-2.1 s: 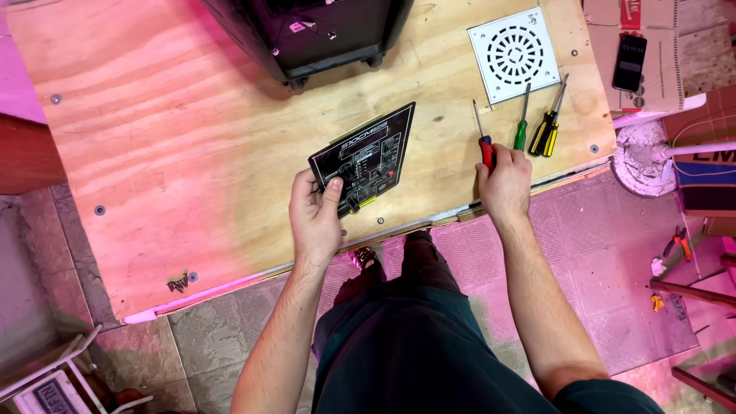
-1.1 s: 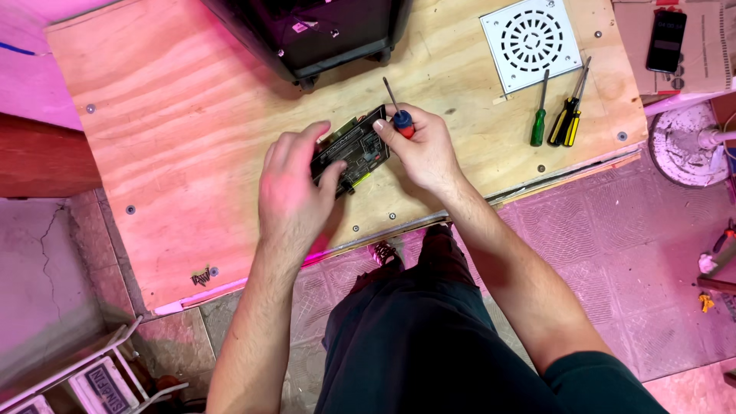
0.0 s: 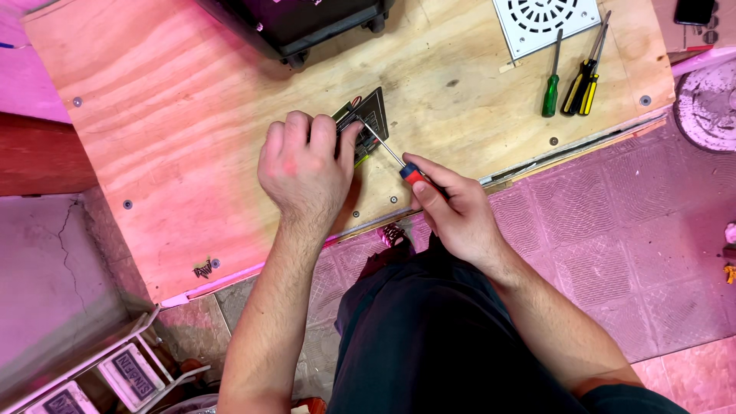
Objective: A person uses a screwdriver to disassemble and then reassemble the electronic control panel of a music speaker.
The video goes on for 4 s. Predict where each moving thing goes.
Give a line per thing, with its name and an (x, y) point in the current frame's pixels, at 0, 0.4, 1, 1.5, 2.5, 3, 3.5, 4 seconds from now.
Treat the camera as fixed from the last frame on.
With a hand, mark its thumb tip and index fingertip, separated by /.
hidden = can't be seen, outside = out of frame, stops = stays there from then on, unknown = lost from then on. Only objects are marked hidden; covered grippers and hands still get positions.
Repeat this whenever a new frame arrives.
red and blue screwdriver: (412, 175) (412, 178) (416, 178) (417, 174) (414, 168) (420, 168) (419, 171) (424, 162)
right hand: (422, 185)/(406, 159) (422, 186)/(403, 162) (417, 186)/(408, 156) (416, 181)/(405, 150) (422, 174)/(404, 157) (435, 170)/(416, 151) (416, 175)/(430, 156) (420, 171)/(428, 155)

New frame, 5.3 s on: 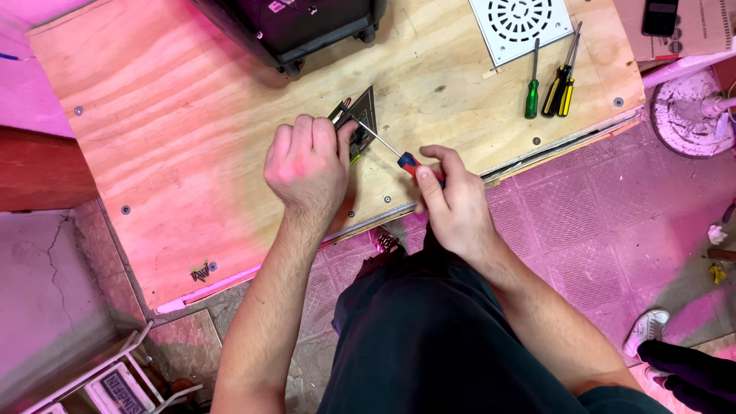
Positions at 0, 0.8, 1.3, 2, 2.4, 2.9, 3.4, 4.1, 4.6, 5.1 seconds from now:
black speaker control panel: (354, 125) (354, 126) (355, 130) (353, 128) (350, 125) (345, 120) (346, 119) (333, 137) (340, 139) (346, 133)
red and blue screwdriver: (409, 163) (408, 164) (421, 170) (421, 177) (418, 173) (420, 133) (395, 173) (395, 176) (379, 196) (377, 201)
left hand: (358, 122)/(325, 142) (356, 121)/(325, 143) (361, 131)/(336, 151) (357, 135)/(337, 120) (352, 132)/(333, 122) (346, 123)/(327, 113) (345, 120)/(324, 106) (314, 167)/(312, 130) (321, 161)/(312, 128) (336, 154)/(319, 128)
right hand: (419, 168)/(426, 149) (409, 171)/(413, 163) (418, 177)/(425, 163) (418, 196)/(420, 173) (419, 183)/(416, 168) (404, 140)/(402, 143) (376, 182)/(385, 175) (399, 190)/(382, 171) (385, 205)/(367, 185) (381, 207)/(365, 186)

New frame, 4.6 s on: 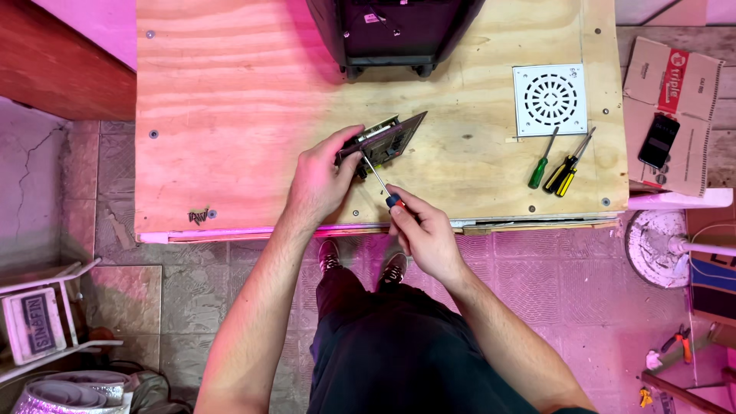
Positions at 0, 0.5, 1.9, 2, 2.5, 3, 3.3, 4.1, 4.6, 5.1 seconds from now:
red and blue screwdriver: (394, 201) (391, 205) (407, 200) (407, 203) (398, 209) (404, 209) (407, 207) (400, 203) (407, 207) (408, 207)
left hand: (358, 153)/(363, 123) (371, 153)/(366, 126) (375, 155)/(368, 132) stops
right hand: (398, 210)/(388, 188) (393, 211)/(385, 189) (403, 207)/(394, 211) (397, 207)/(405, 191) (390, 214)/(403, 202) (390, 208)/(411, 202) (397, 209)/(410, 199) (395, 211)/(412, 189) (413, 205)/(408, 207) (420, 211)/(405, 216)

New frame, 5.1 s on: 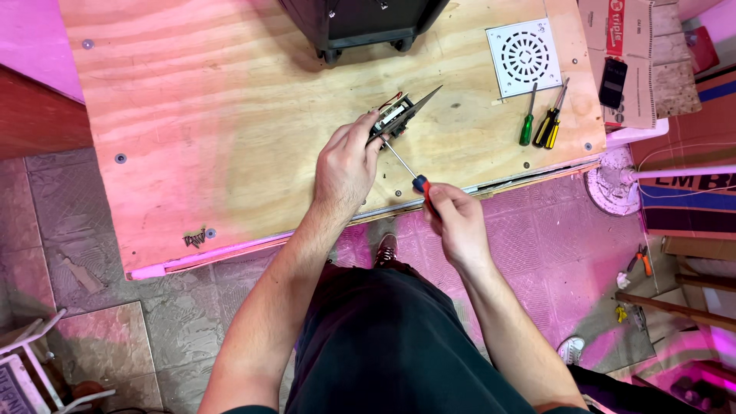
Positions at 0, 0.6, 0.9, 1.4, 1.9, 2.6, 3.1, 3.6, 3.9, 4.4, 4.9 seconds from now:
black speaker control panel: (397, 120) (398, 119) (398, 119) (396, 121) (399, 123) (396, 116) (361, 102) (352, 103) (354, 103) (361, 106) (368, 99)
red and blue screwdriver: (422, 185) (427, 184) (418, 185) (417, 155) (393, 145) (410, 178) (412, 176) (390, 178) (398, 185) (423, 178) (456, 154)
left hand: (385, 135)/(377, 113) (386, 135)/(376, 114) (387, 136)/(377, 114) (387, 137)/(378, 115) (379, 141)/(381, 120) (383, 132)/(374, 106) (350, 110)/(336, 86) (340, 108)/(324, 83) (343, 107)/(327, 83) (348, 111)/(335, 85) (356, 111)/(350, 87)
right hand: (436, 187)/(420, 195) (423, 192)/(432, 183) (423, 189)/(410, 195) (394, 158)/(402, 149) (384, 150)/(390, 142) (397, 183)/(401, 180) (403, 183)/(405, 177) (389, 187)/(389, 176) (394, 195)/(395, 184) (409, 183)/(410, 179) (451, 164)/(460, 151)

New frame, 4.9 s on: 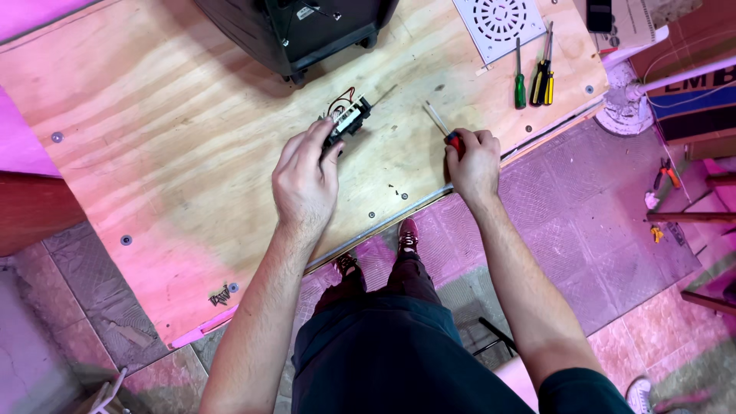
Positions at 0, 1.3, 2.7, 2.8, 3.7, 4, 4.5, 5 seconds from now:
black speaker control panel: (348, 120) (317, 158) stops
red and blue screwdriver: (453, 140) (493, 96) stops
small green circuit board with ribbon cable: hidden (335, 200) (352, 167) (360, 162) (357, 176) (355, 176) (355, 175) (362, 173)
left hand: (340, 139)/(328, 119) (324, 220)/(317, 198) (332, 154)/(338, 150) (316, 152)/(323, 147) (340, 169)/(346, 167) (344, 172)/(345, 172) (345, 174)/(344, 174) (319, 181)/(305, 167)
right hand: (450, 150)/(456, 134) (356, 205)/(345, 189) (352, 181)/(351, 173) (358, 174)/(354, 171) (351, 184)/(353, 168) (357, 172)/(350, 166) (359, 171)/(355, 167) (369, 160)/(359, 152)

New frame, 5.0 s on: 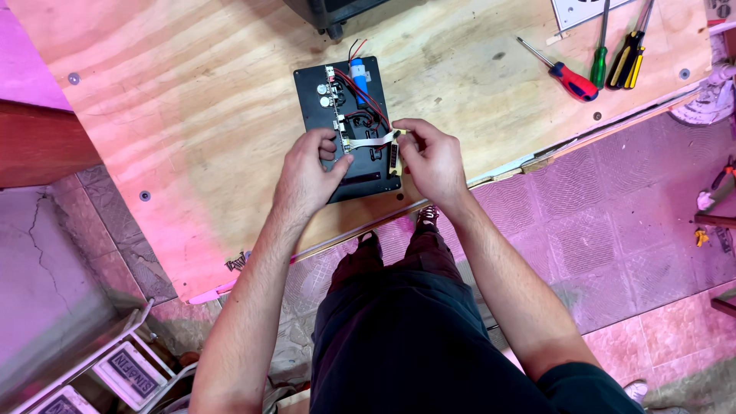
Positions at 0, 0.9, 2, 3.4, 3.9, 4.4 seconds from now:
small green circuit board with ribbon cable: (396, 152) (347, 183) (371, 183) stops
left hand: (347, 156)/(333, 137) (328, 162)/(322, 146) (341, 159)/(332, 145) (349, 168)/(339, 159) stops
right hand: (405, 138)/(395, 128) (371, 186)/(363, 168) (352, 151)/(351, 141) stops

